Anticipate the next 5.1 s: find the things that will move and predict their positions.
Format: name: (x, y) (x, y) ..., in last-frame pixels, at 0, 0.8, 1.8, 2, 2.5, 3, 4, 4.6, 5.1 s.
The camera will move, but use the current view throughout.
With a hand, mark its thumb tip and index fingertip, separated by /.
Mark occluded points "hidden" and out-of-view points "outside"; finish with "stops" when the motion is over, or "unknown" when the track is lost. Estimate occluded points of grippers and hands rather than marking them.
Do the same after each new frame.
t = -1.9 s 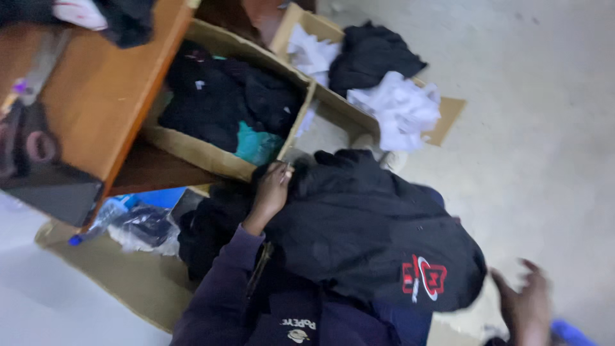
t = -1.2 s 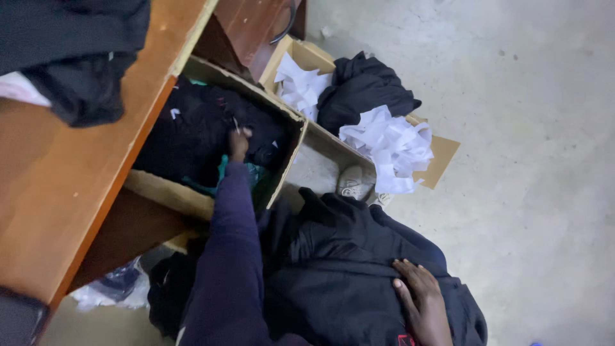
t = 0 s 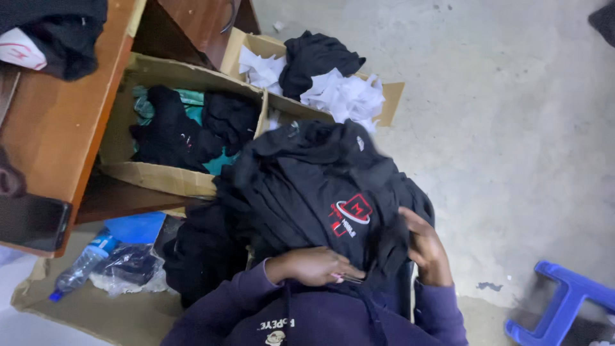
small metal thread snips: (352, 279) (262, 198) (347, 217) (345, 215) (350, 215) (343, 212) (338, 227) (339, 230) (341, 223)
black polo shirt with red logo: (322, 192) (334, 200) (323, 200) (324, 200) (323, 201) stops
left hand: (343, 287)/(366, 281) (285, 208)/(280, 192) (352, 232)/(348, 214) (350, 231)/(346, 215) (351, 231)/(349, 215) (345, 226)/(341, 211) (334, 237)/(340, 222) (334, 236)/(340, 226) (339, 231)/(343, 221)
right hand: (404, 228)/(398, 214) (378, 220)/(386, 209) (376, 221)/(375, 212) (378, 222)/(378, 214) (379, 223)/(380, 212) (375, 226)/(373, 212) (388, 226)/(382, 219) stops

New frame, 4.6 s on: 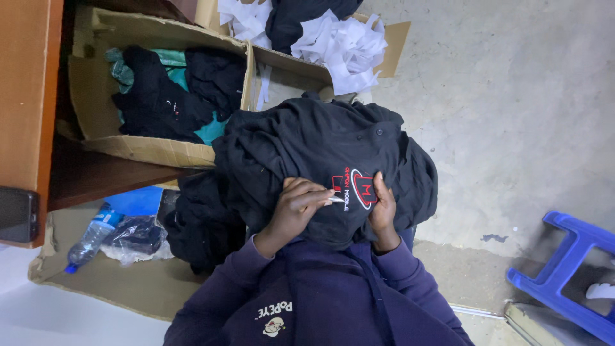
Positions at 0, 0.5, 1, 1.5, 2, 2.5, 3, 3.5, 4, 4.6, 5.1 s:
small metal thread snips: (335, 198) (337, 190) (331, 190) (333, 190) (332, 189) (331, 181) (332, 178) (332, 181) (353, 193) (355, 206) (357, 206)
left hand: (330, 204)/(336, 194) (336, 198)/(339, 188) (328, 199)/(328, 186) (329, 199)/(332, 188) (330, 197)/(331, 184) (329, 192)/(329, 179) (328, 187)/(328, 174) (330, 190)/(331, 179) (350, 204)/(354, 191) (354, 223)/(353, 210) (356, 219)/(357, 213)
right hand: (390, 185)/(383, 179) (389, 185)/(380, 180) (392, 184)/(381, 181) (388, 178)/(371, 177) (381, 181)/(362, 179) (383, 183)/(367, 179) (378, 183)/(365, 180) (380, 185)/(368, 181) (391, 182)/(380, 187) stops

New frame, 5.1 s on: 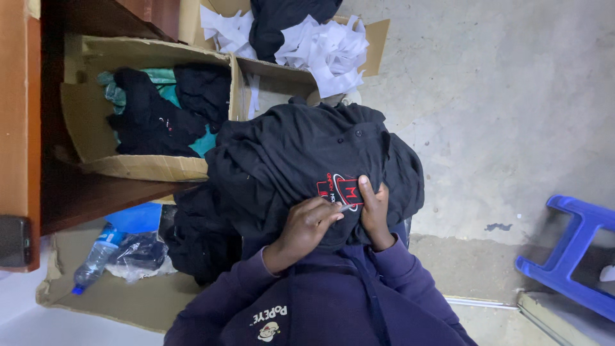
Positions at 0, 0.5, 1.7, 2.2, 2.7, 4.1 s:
small metal thread snips: (343, 207) (340, 200) (293, 134) (190, 123) hidden hidden
black polo shirt with red logo: (307, 173) (308, 172) (317, 173) (331, 174) (343, 175) hidden
black polo shirt with red logo: (152, 117) (152, 117) (152, 117) (152, 117) (145, 122) (316, 165)
left hand: (343, 219)/(343, 214) (339, 213)/(338, 206) (299, 156)/(305, 154) (196, 123)/(209, 125) (166, 110)/(171, 109) (337, 224)/(346, 222)
right hand: (366, 175)/(362, 186) (355, 183)/(361, 186) (395, 197)/(395, 185) unknown

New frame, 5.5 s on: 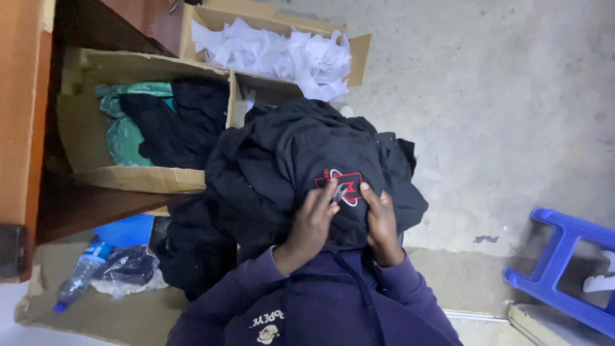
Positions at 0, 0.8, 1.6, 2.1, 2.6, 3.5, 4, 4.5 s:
small metal thread snips: (339, 193) (335, 205) (332, 203) (321, 193) (322, 195) (319, 199) (317, 204) (319, 199)
left hand: (338, 215)/(336, 188) (332, 221)/(335, 208) (325, 219)/(331, 210) (312, 205)/(319, 192) (314, 203)/(322, 193) (311, 207)/(319, 199) (307, 204)/(316, 197) (315, 209)/(318, 203)
right hand: (364, 188)/(361, 192) (358, 188)/(358, 197) (356, 189)/(355, 198) (367, 188)/(347, 188) (368, 183)/(345, 185) (349, 204)/(345, 198) stops

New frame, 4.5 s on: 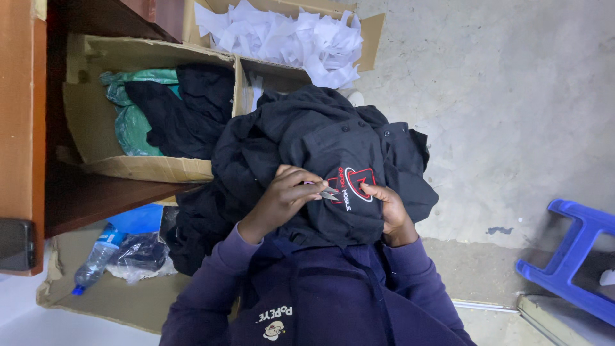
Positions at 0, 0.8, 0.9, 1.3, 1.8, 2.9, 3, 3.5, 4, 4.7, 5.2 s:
small metal thread snips: (328, 192) (326, 192) (326, 193) (328, 196) (333, 200) (329, 190) (328, 187) (330, 187) (330, 184) (332, 181) (333, 177)
left hand: (323, 202)/(326, 196) (319, 203)/(323, 193) (319, 205)/(323, 195) (321, 208)/(325, 197) (326, 209)/(330, 202) (324, 201)/(326, 190) (322, 199)/(324, 187) (324, 197)/(326, 186) (325, 193)/(329, 184) (326, 192)/(333, 181) (328, 189)/(332, 175)
right hand: (358, 196)/(352, 192) (361, 191)/(361, 179) (363, 190)/(362, 180) (359, 189)/(356, 181) (357, 189)/(352, 181) (363, 186)/(359, 178) (363, 188)/(361, 179) (361, 190)/(361, 181) (357, 191)/(358, 180) (365, 184)/(360, 180) (360, 186)/(356, 181)

